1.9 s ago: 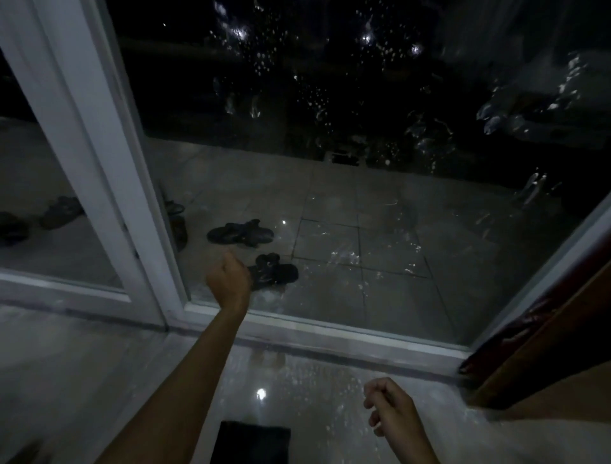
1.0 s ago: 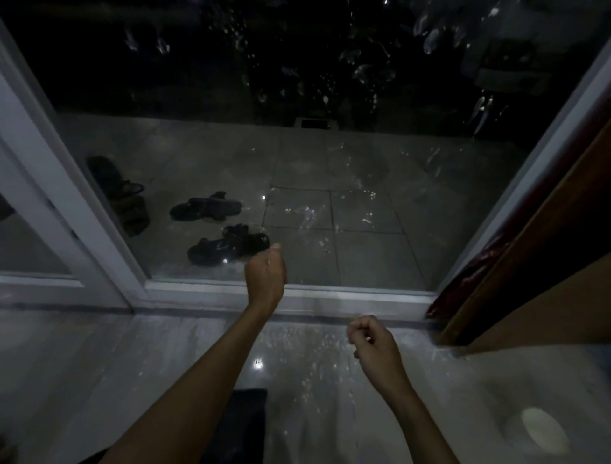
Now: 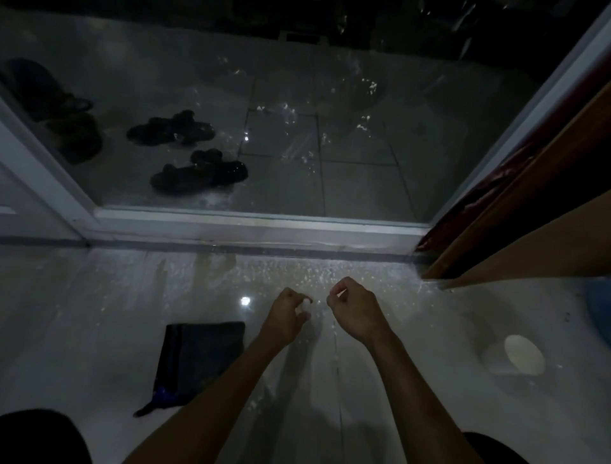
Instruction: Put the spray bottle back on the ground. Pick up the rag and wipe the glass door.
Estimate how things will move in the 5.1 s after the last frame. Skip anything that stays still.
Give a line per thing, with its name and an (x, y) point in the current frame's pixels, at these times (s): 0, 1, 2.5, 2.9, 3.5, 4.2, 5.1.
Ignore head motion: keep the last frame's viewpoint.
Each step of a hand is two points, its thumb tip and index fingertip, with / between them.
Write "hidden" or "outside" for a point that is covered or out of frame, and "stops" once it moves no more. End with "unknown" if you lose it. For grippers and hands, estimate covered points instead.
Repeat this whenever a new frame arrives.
left hand: (308, 312)/(309, 302) (187, 358)/(163, 344) unknown
right hand: (329, 294)/(331, 296) (216, 353)/(241, 324) unknown

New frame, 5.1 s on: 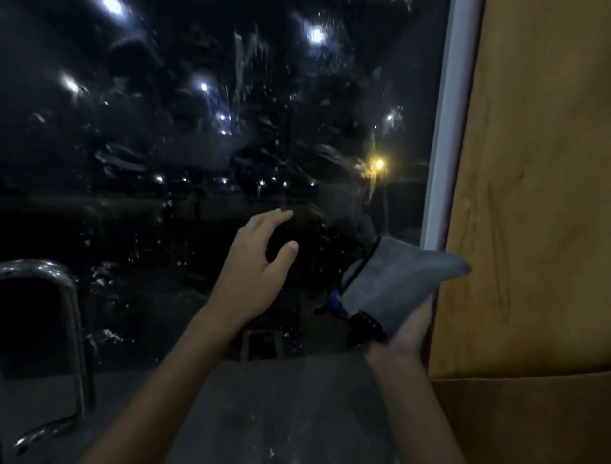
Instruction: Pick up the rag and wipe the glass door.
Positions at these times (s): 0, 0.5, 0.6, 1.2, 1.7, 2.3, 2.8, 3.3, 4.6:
gray rag with black trim: (367, 244) (421, 148) (423, 129) (375, 55) outside outside outside outside outside
left hand: (295, 240)/(294, 209) (252, 118)/(241, 72) (251, 102)/(236, 53) (243, 36)/outside outside outside outside outside outside

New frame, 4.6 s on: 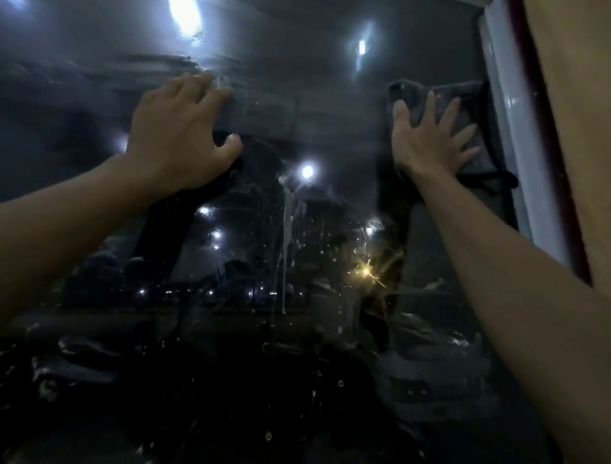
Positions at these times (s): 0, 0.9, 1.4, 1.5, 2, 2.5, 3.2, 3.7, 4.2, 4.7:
gray rag with black trim: (443, 132) (239, 82) (358, 107) (332, 99) (241, 67) (128, 69) (109, 37) (103, 29) (219, 63) (92, 77)
left hand: (236, 136)/(224, 89) (66, 80)/(59, 29) (14, 92)/(6, 34) outside outside outside outside outside outside outside
right hand: (399, 104)/(433, 94) (180, 93)/(196, 51) (314, 96)/(348, 76) (278, 71)/(321, 62) (175, 53)/(237, 25) (50, 97)/(79, 36) (10, 39)/outside (20, 29)/outside (150, 50)/(198, 22) (22, 93)/(39, 34)

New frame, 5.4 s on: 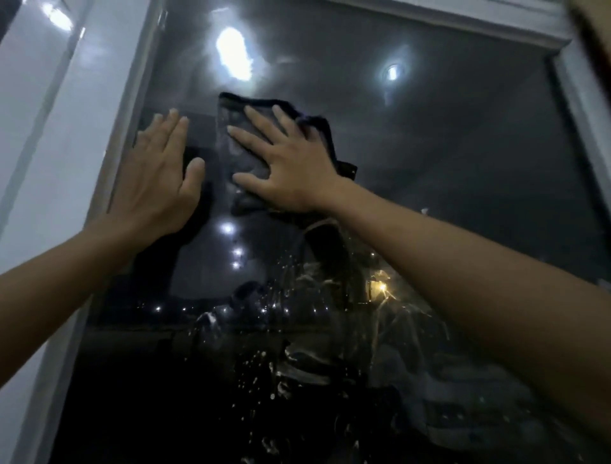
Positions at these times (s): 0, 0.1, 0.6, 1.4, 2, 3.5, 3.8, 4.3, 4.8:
gray rag with black trim: (275, 155) (321, 122) (257, 142) (247, 175) (241, 171) (300, 123) (271, 144) (338, 177) (487, 211)
left hand: (197, 160)/(178, 116) (196, 158)/(177, 116) (178, 147)/(155, 99) (165, 174)/(152, 125) (134, 189)/(120, 137) (156, 159)/(137, 106) (194, 182)/(170, 131) (243, 203)/(226, 157) (262, 202)/(236, 161)
right hand: (236, 173)/(233, 123) (278, 136)/(288, 93) (205, 160)/(205, 112) (211, 198)/(202, 142) (185, 190)/(191, 136) (244, 124)/(266, 86) (219, 159)/(230, 112) (282, 178)/(304, 135) (445, 192)/(478, 175)

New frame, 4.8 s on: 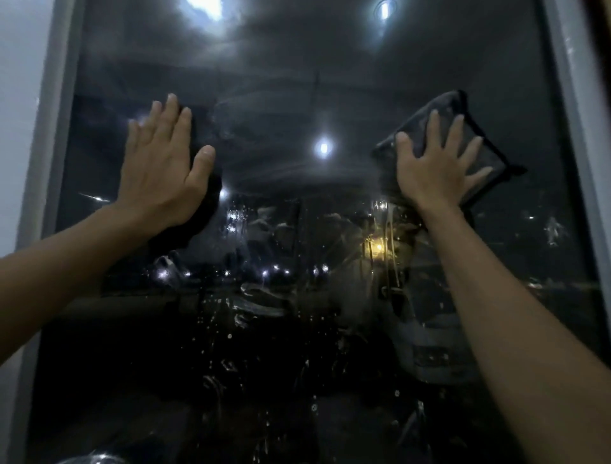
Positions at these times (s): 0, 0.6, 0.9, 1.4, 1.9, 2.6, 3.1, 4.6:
gray rag with black trim: (445, 153) (438, 159) (500, 187) (544, 187) (569, 209) (525, 184) (568, 221) (466, 198)
left hand: (208, 147)/(182, 106) (316, 161)/(289, 124) (360, 175)/(330, 140) (404, 191)/(370, 154) (442, 211)/(402, 174) (452, 215)/(422, 176) (432, 206)/(406, 165) (362, 174)/(342, 142)
right hand: (403, 134)/(439, 115) (389, 162)/(410, 122) (456, 163)/(489, 141) (500, 179)/(520, 147) (522, 210)/(534, 174) (482, 181)/(500, 145) (538, 197)/(570, 178) (422, 191)/(446, 155)

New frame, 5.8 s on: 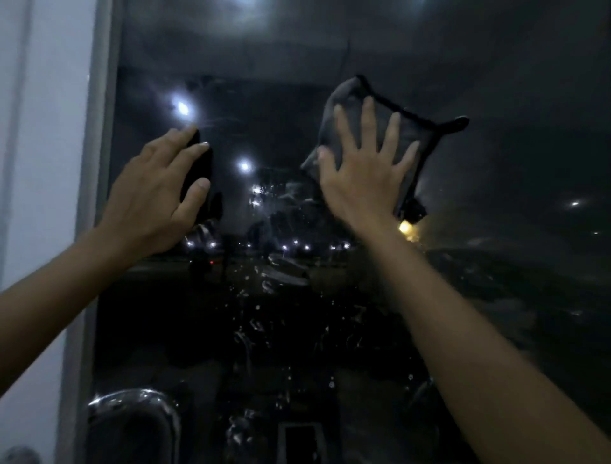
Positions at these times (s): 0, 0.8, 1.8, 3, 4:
gray rag with black trim: (370, 151) (213, 235) (213, 172) (191, 270) (367, 252)
left hand: (206, 178)/(201, 142) (117, 225)/(118, 177) (99, 228)/(83, 171) (124, 254)/(110, 199) (177, 271)/(157, 216)
right hand: (320, 148)/(338, 104) (182, 270)/(168, 220) (152, 197)/(165, 139) (146, 309)/(148, 247) (308, 236)/(354, 200)

